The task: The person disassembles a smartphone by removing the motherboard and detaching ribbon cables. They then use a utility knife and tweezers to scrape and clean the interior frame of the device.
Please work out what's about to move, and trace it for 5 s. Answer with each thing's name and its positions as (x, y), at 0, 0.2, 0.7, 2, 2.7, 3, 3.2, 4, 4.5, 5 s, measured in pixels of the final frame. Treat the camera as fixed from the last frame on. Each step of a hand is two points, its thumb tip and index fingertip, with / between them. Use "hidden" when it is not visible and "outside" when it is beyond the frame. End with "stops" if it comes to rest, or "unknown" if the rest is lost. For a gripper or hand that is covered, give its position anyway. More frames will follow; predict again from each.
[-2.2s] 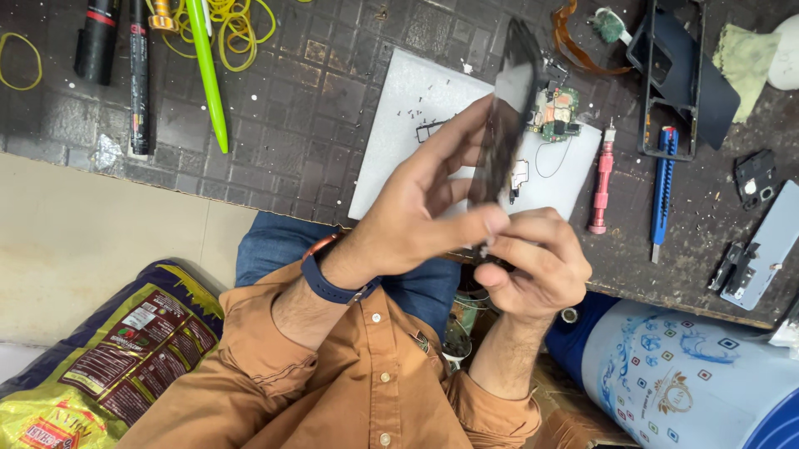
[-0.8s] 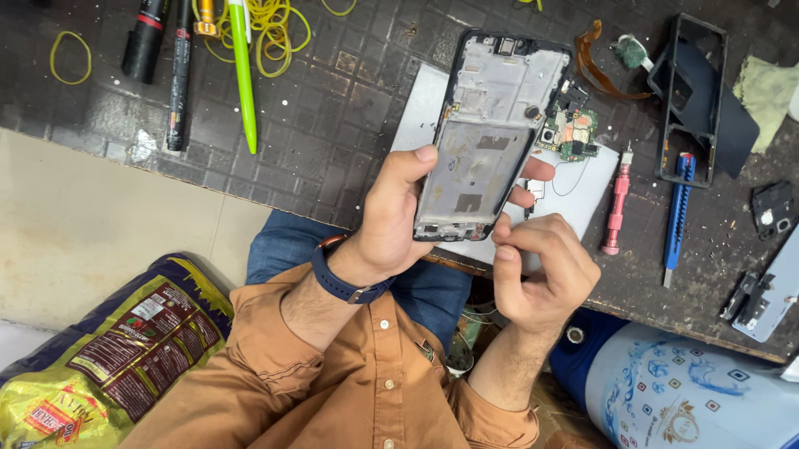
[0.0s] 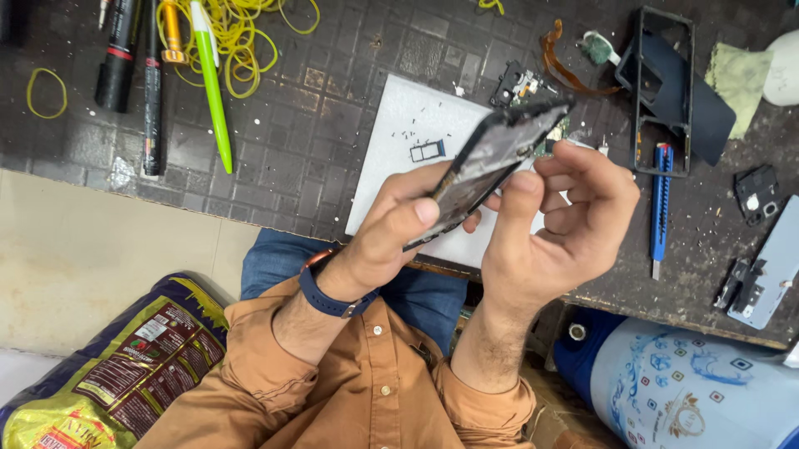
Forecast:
smartphone chassis with grey interior: (487, 162) (502, 164) (519, 168) (526, 170) (486, 166) (475, 167) (466, 169) (474, 225) (453, 227) (452, 228)
blue utility knife: (660, 206) (660, 206) (660, 206) (660, 206) (660, 201) (689, 220) (744, 247) (772, 285) (578, 304) (552, 312)
small round vibration motor: hidden hidden hidden hidden hidden hidden hidden (460, 180) (461, 189) (469, 194)
left hand: (426, 203)/(493, 185) (444, 217)/(497, 177) (470, 224)/(507, 170) (472, 227)/(513, 194) (431, 192)/(498, 163) (423, 190)/(482, 132) (434, 204)/(481, 130) (451, 260)/(486, 180) (444, 230)/(492, 182) (459, 214)/(506, 195)
right hand: (524, 174)/(560, 165) (537, 153)/(560, 153) (543, 161)/(555, 157) (562, 160)/(567, 163) (652, 247)/(673, 238) (673, 269)/(689, 258) (707, 294)/(725, 286) (669, 287)/(692, 266) (508, 252)/(541, 254) (491, 260)/(522, 258)

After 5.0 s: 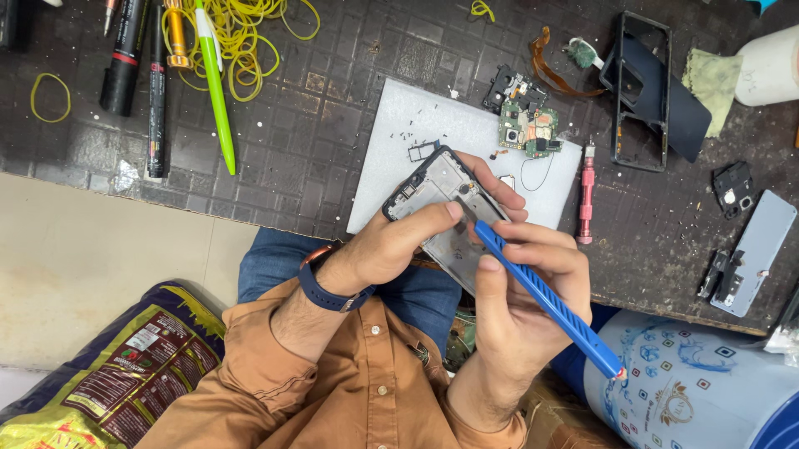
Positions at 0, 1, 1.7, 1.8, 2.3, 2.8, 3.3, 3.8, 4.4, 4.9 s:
smartphone chassis with grey interior: (449, 222) (452, 238) (451, 239) (453, 239) (452, 242) (452, 243) (449, 239) (447, 236) (454, 242) (451, 243)
blue utility knife: (547, 299) (592, 289) (591, 272) (590, 272) (582, 270) (572, 265) (566, 257) (566, 256) (686, 272) (650, 230)
small round vibration motor: (464, 188) (473, 207) stops
left hand: (455, 208)/(500, 189) (462, 213)/(510, 189) (464, 215)/(503, 193) (464, 215)/(502, 192) (461, 215)/(498, 200) (462, 214)/(493, 202) (460, 209)/(493, 198) (461, 206)/(491, 195) (462, 213)/(499, 205) (460, 213)/(497, 201)
right hand: (488, 251)/(516, 248) (524, 259)/(542, 258) (524, 244)/(561, 239) (523, 243)/(560, 243) (520, 245)/(555, 249) (524, 249)/(552, 250) (524, 244)/(550, 243) (523, 243)/(544, 242) (669, 260)/(644, 264) (619, 249)/(633, 245)

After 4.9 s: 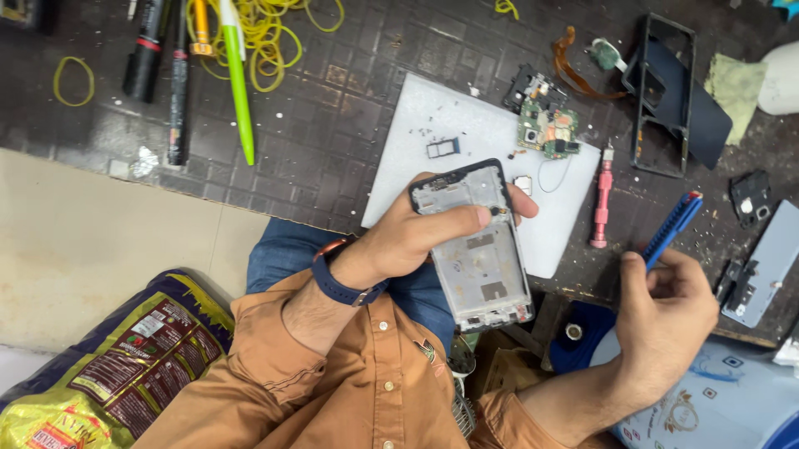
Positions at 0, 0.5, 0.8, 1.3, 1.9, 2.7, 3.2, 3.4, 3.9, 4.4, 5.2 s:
smartphone chassis with grey interior: (472, 244) (468, 245) (476, 244) (480, 242) (477, 245) (466, 244) (470, 207) (479, 204) (474, 207) (472, 223) (477, 237)
blue utility knife: (664, 237) (660, 234) (681, 240) (692, 261) (677, 258) (648, 247) stops
small round vibration motor: (494, 211) (490, 210) (495, 210) (499, 209) (497, 211) (487, 211) hidden hidden hidden (486, 188) (491, 200)
left hand: (483, 215)/(520, 203) (481, 215)/(518, 203) (484, 215)/(522, 206) (487, 213)/(525, 203) (487, 217)/(523, 208) (475, 216)/(512, 206) (465, 175)/(505, 169) (478, 174)/(513, 179) (476, 177)/(514, 177) (469, 192)/(512, 186) (476, 205)/(514, 199)
right hand: (633, 255)/(647, 252) (642, 237)/(647, 255) (659, 258)/(657, 257) (677, 284)/(667, 280) (671, 274)/(659, 277) (735, 183)/(758, 168) outside outside outside outside (638, 293)/(617, 289)

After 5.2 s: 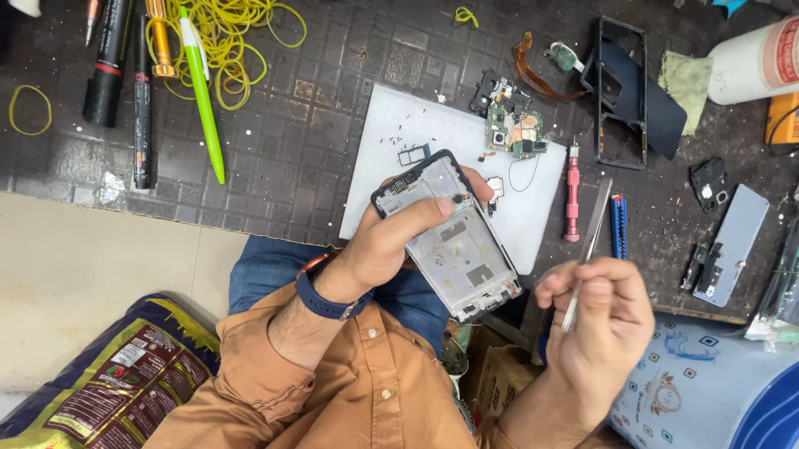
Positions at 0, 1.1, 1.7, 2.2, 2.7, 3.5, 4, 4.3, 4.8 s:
metal tweezers: (587, 253) (551, 283) (550, 284) (546, 290) (528, 290) (536, 298) (497, 296) (485, 294) (482, 288)
right hand: (604, 277)/(584, 275) (511, 242)/(557, 265) (510, 242)/(559, 265) (512, 255)/(558, 271) (509, 265)/(536, 275) (511, 259)/(540, 278) (480, 261)/(507, 281) (462, 263)/(480, 281) (458, 264)/(474, 279)

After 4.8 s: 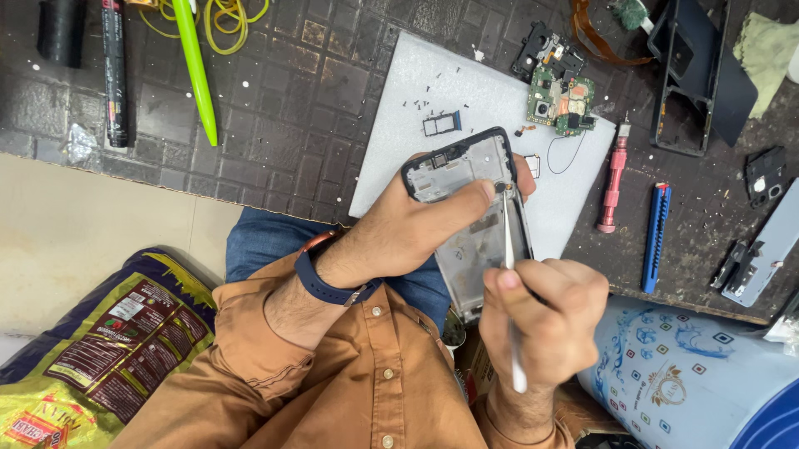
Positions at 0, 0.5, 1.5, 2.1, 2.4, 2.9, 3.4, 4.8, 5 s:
metal tweezers: (512, 289) (566, 288) (575, 288) (552, 272) (538, 275) (524, 280) (520, 290) (517, 274) (533, 274)
right hand: (486, 257)/(505, 279) (541, 266)/(578, 259) (542, 238)/(582, 271) (533, 238)/(559, 266) (515, 242)/(537, 269) (496, 242)/(528, 271) (494, 235)/(527, 283) (492, 221)/(525, 268) (507, 215)/(542, 270)

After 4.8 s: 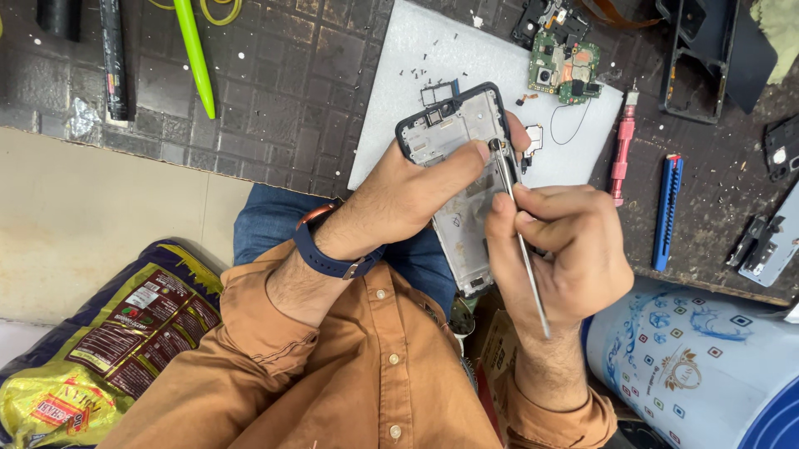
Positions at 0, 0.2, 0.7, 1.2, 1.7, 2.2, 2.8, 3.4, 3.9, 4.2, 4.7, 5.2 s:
metal tweezers: (523, 243) (539, 242) (551, 240) (544, 241) (547, 236) (557, 237) (572, 231) (579, 221) (576, 223) (579, 220) (577, 213) (604, 220)
small round vibration motor: (494, 145) (499, 145) (502, 147) (508, 148) (509, 147) (515, 149) (519, 148) (520, 147) (519, 151) (523, 151) (521, 153) (560, 159)
left hand: (483, 149)/(516, 141) (489, 149)/(516, 146) (489, 150)/(522, 142) (499, 152)/(523, 152) (501, 147)/(524, 153) (504, 151)/(529, 157) (509, 150)/(532, 144) (493, 157)/(525, 152) stops
right hand: (496, 190)/(531, 236) (511, 183)/(549, 239) (519, 190)/(554, 228) (518, 189)/(554, 237) (521, 187)/(561, 230) (533, 195)/(570, 228) (553, 190)/(585, 218) (568, 187)/(585, 216) (564, 198)/(586, 222) (570, 199)/(588, 216) (573, 197)/(587, 216) (607, 209)/(607, 224)

